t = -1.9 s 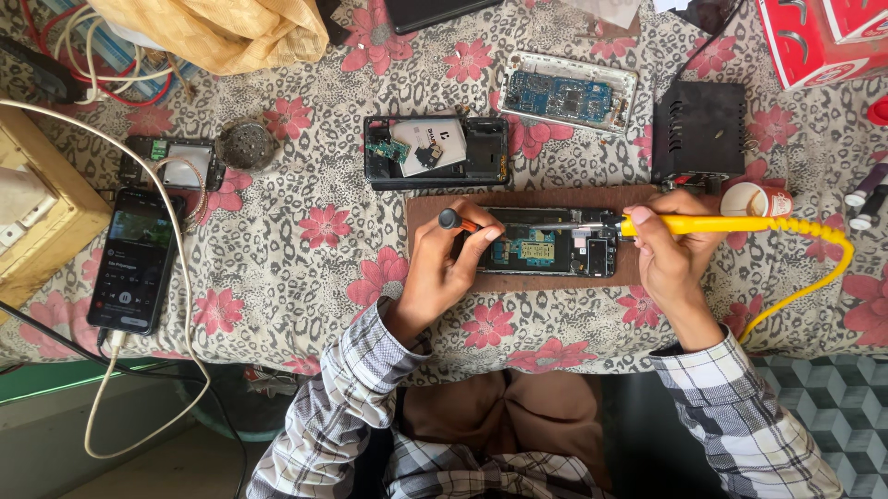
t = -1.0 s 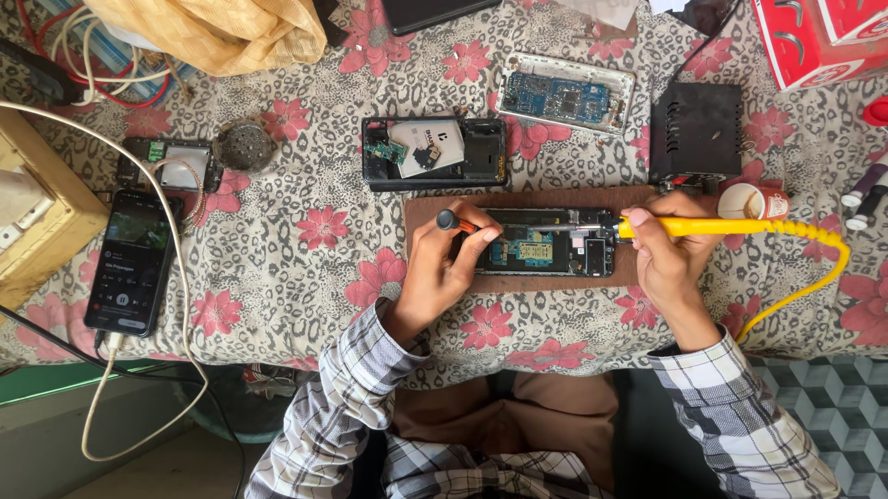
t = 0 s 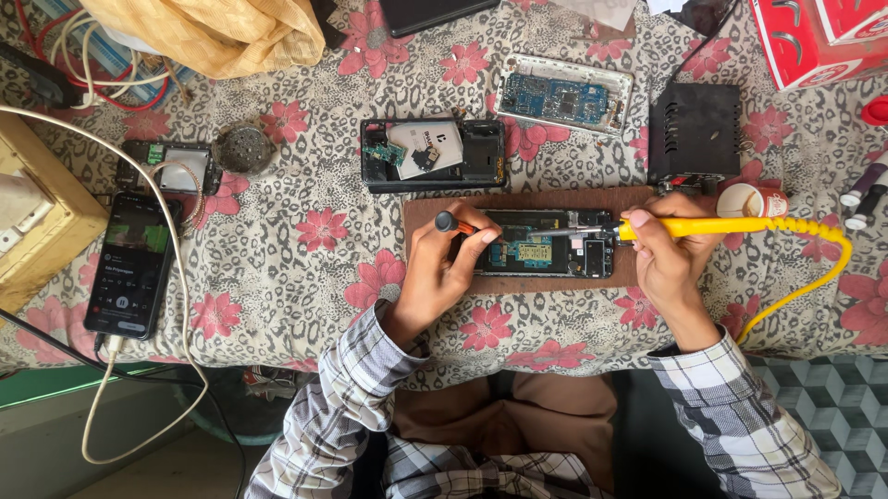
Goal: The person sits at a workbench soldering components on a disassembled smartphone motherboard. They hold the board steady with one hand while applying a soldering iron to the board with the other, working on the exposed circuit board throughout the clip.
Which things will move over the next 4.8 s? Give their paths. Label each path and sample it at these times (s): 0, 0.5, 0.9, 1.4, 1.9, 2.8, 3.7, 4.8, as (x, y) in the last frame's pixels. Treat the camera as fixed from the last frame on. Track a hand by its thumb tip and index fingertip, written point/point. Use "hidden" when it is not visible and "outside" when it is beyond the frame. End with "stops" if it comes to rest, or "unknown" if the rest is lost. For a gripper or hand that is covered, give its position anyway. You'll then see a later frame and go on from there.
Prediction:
right hand: (642, 215)/(646, 230) (638, 215)/(641, 228) (639, 215)/(644, 229) (641, 213)/(643, 229) (638, 214)/(641, 229) (629, 213)/(629, 218) stops

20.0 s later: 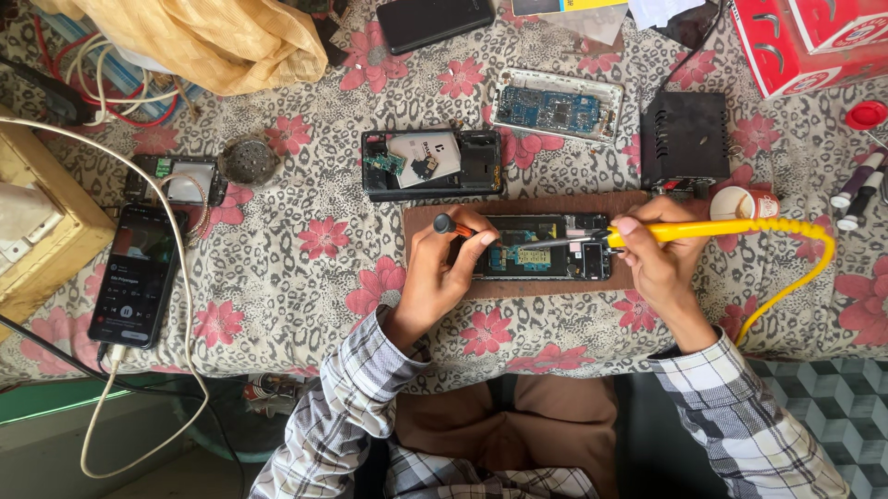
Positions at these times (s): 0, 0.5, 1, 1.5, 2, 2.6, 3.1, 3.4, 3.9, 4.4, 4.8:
right hand: (627, 223)/(632, 233) (630, 221)/(638, 233) (630, 221)/(638, 233) (638, 216)/(643, 228) (635, 213)/(643, 230) (630, 211)/(637, 226) (626, 214)/(630, 225) (619, 216)/(619, 224) (615, 216)/(613, 219) (609, 219)/(607, 219) (609, 221)/(606, 220)

